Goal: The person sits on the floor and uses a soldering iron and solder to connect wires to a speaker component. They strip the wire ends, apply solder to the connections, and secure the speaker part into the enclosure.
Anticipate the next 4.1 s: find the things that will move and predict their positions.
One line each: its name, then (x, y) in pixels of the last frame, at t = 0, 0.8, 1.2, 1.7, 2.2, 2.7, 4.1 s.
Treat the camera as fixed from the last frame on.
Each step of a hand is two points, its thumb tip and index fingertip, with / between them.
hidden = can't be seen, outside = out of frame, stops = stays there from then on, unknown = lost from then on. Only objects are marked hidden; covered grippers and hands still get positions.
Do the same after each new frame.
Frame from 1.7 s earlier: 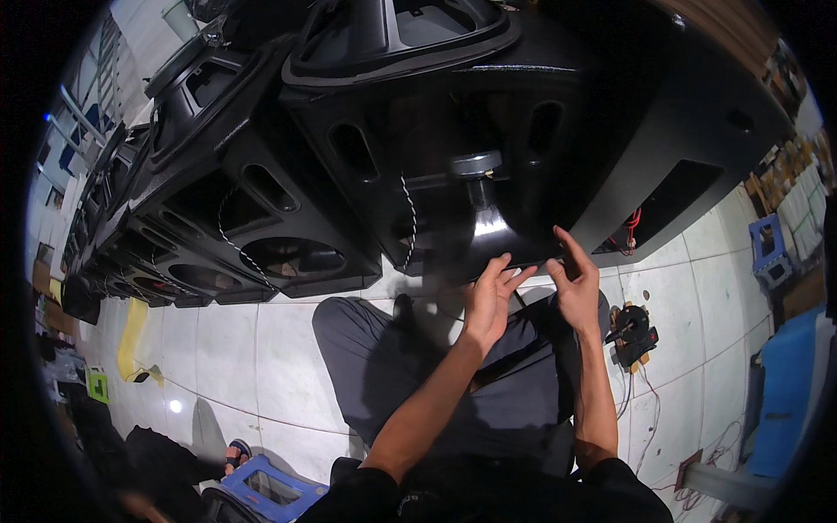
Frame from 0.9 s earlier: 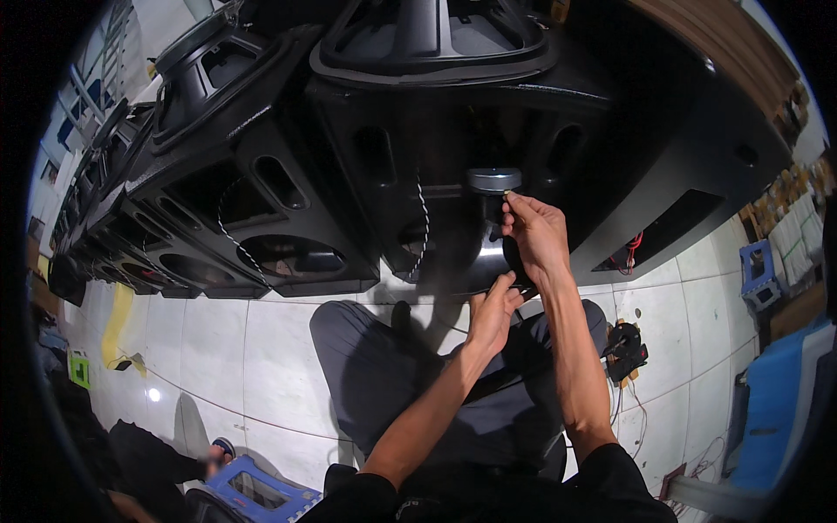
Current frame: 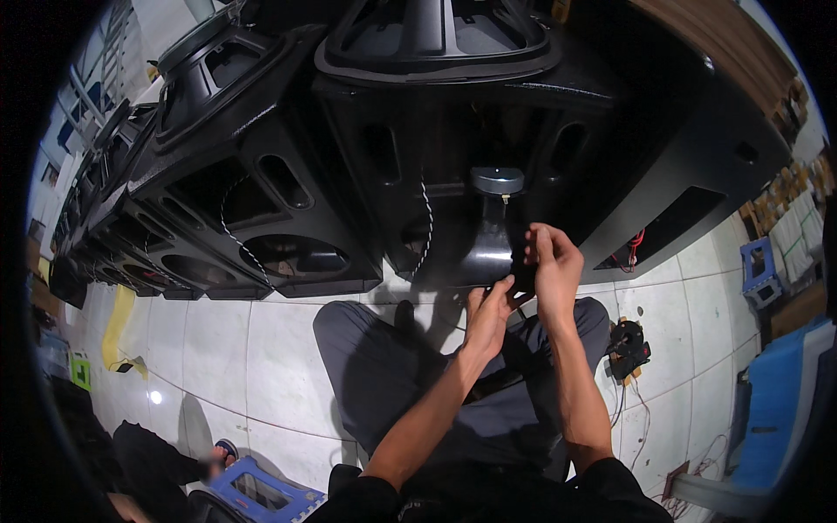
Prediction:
black horn tweeter with silver magnet: (494, 231) (497, 234) (514, 222) (509, 232) stops
black and white twisted wire: (430, 225) (430, 225) (430, 225) (430, 225) (430, 225) (426, 232) (464, 227)
left hand: (510, 279)/(507, 272) (503, 282)/(505, 289) (536, 260)/(547, 257) (529, 279)/(535, 281) (432, 310)/(433, 299) (420, 291)/(420, 285) (481, 294)/(494, 274)
right hand: (540, 228)/(529, 227) (525, 295)/(537, 279) (567, 262)/(578, 246) (553, 280)/(560, 256) (568, 314)/(572, 302) (502, 350)/(506, 344) (492, 307)/(486, 308)

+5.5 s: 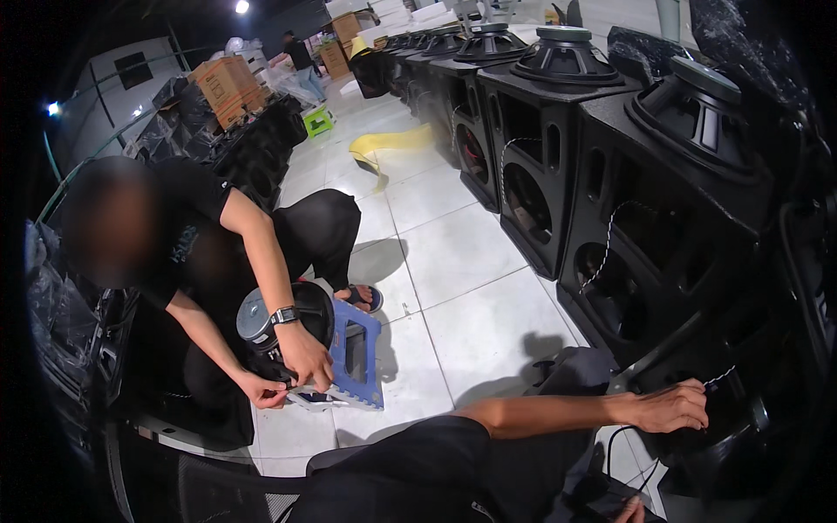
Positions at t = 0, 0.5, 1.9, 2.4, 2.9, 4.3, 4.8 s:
black and white twisted wire: (717, 378) (715, 377) (717, 391) (723, 393) (721, 397) stops
left hand: (695, 431)/(699, 428) (685, 431)/(692, 427) (694, 433)/(702, 428) (700, 421)/(705, 420) (695, 435)/(704, 431) (687, 453)/(693, 451) (695, 441)/(703, 436)
right hand: (635, 496)/(634, 496) (654, 441)/(667, 432) (697, 438)/(698, 436) (707, 448)/(706, 446) (701, 441)/(699, 441) (697, 463)/(703, 463) (698, 464)/(704, 465)

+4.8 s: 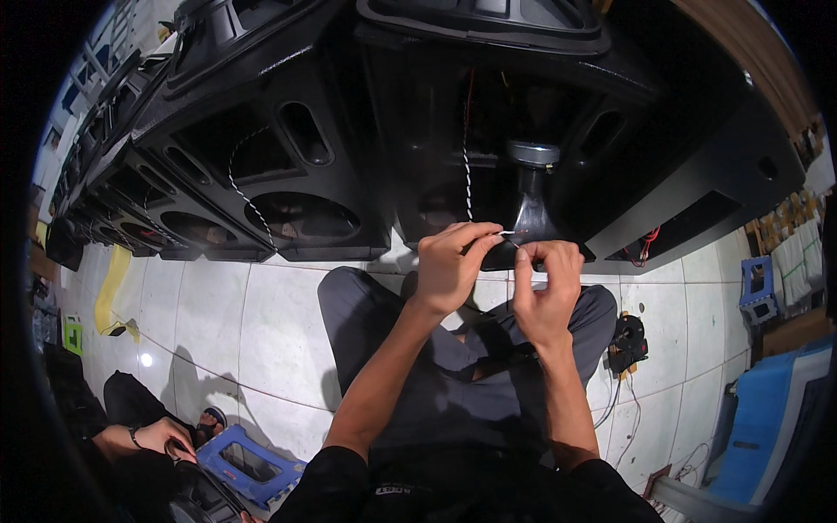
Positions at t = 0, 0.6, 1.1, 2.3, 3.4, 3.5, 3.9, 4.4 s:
left hand: (492, 242)/(494, 231) (479, 240)/(479, 216) (472, 241)/(476, 222) (461, 223)/(478, 207) (460, 238)/(466, 224) (454, 236)/(456, 223) (437, 226)/(441, 215) (448, 242)/(477, 222)
right hand: (519, 255)/(526, 250) (518, 233)/(520, 231) (518, 227)/(519, 228) (494, 252)/(500, 249) (520, 263)/(525, 264) (528, 263)/(533, 264) (545, 257)/(548, 258) (484, 292)/(490, 284)

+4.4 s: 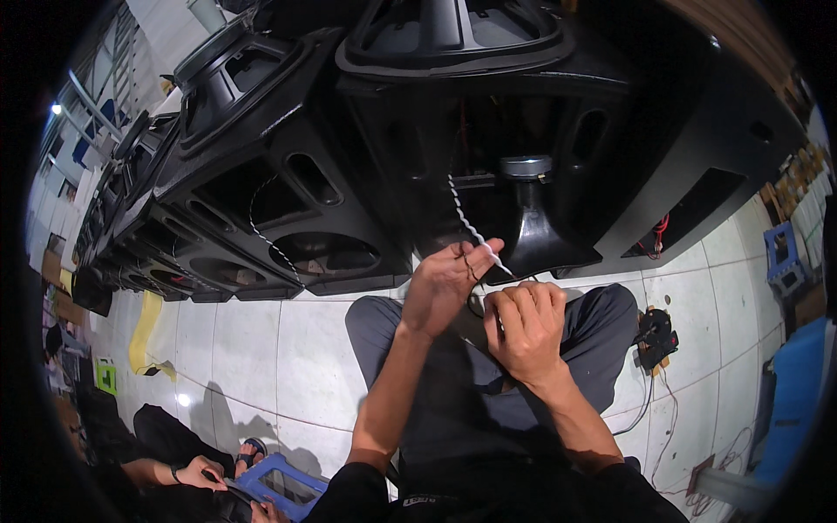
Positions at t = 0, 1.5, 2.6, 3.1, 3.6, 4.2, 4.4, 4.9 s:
black and white twisted wire: (467, 225) (470, 212) (459, 206) (468, 199) (457, 187) (451, 181) stops
left hand: (456, 263)/(481, 241) (517, 254)/(517, 246) (512, 246)/(510, 238) (522, 237)/(524, 229) (522, 210)/(521, 200) (522, 186)/(521, 177) (519, 185)/(519, 177) (516, 191)/(515, 184)
right hand: (494, 305)/(497, 298) (556, 253)/(559, 244) (538, 247)/(541, 233) (546, 234)/(552, 230) (548, 208)/(546, 207) (542, 186)/(536, 191) stops

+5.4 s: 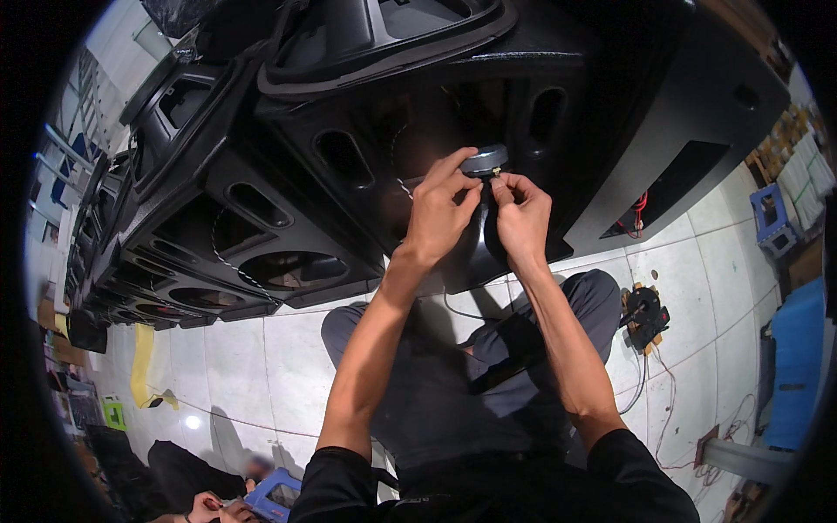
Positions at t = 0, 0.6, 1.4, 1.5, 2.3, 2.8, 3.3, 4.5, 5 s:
black and white twisted wire: (407, 191) (411, 195) (411, 195) (411, 195) (413, 194) (412, 193) (411, 193) (411, 195) (424, 227)
left hand: (475, 189)/(476, 179) (480, 187)/(480, 180) (482, 189)/(481, 180) (482, 189)/(481, 179) (484, 187)/(481, 179) (482, 187)/(481, 181) (482, 188)/(479, 183) (480, 193)/(478, 188) (383, 262)/(379, 250)
right hand: (495, 180)/(491, 181) (512, 191)/(513, 183) (508, 182)/(511, 174) (508, 180)/(513, 177) (512, 171)/(506, 182) (506, 173)/(503, 180) (507, 171)/(497, 182) (496, 172)/(491, 182) (598, 253)/(593, 254)

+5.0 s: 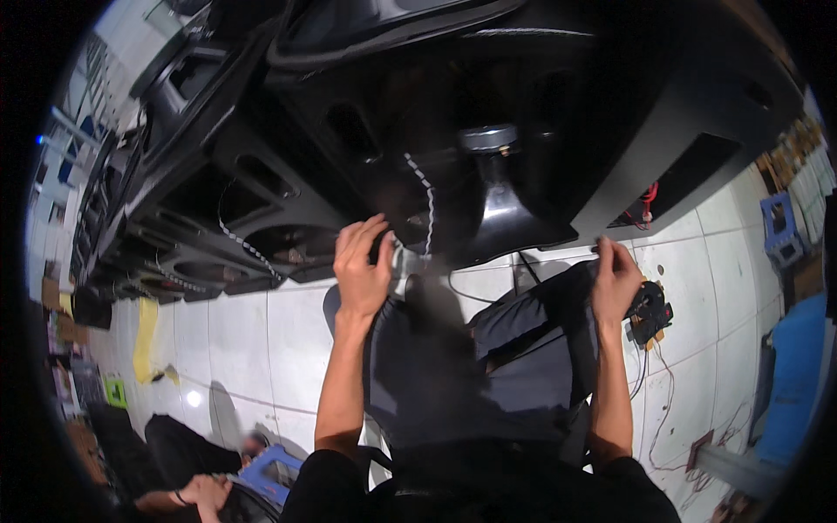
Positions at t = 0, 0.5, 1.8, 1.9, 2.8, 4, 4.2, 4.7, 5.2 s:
blue spool of solder: hidden hidden (441, 325) (442, 325) (464, 338) (415, 311) (405, 303) (414, 233) (433, 201)
soldering iron with green and black handle: hidden hidden hidden hidden hidden (652, 356) (699, 362) (675, 287) (579, 255)
left hand: (384, 238)/(380, 227) (340, 329)/(341, 330) (455, 331)/(452, 318) (456, 332)/(453, 319) (474, 349)/(477, 329) (422, 319)/(419, 303) (421, 306)/(403, 283) (440, 243)/(410, 213) (461, 210)/(428, 186)
right hand: (601, 241)/(596, 242) (605, 273)/(612, 267) (496, 354)/(496, 334) (500, 351)/(501, 330) (511, 319)/(506, 322) (632, 375)/(642, 357) (689, 363)/(696, 359) (666, 336)/(685, 307) (584, 305)/(604, 282)

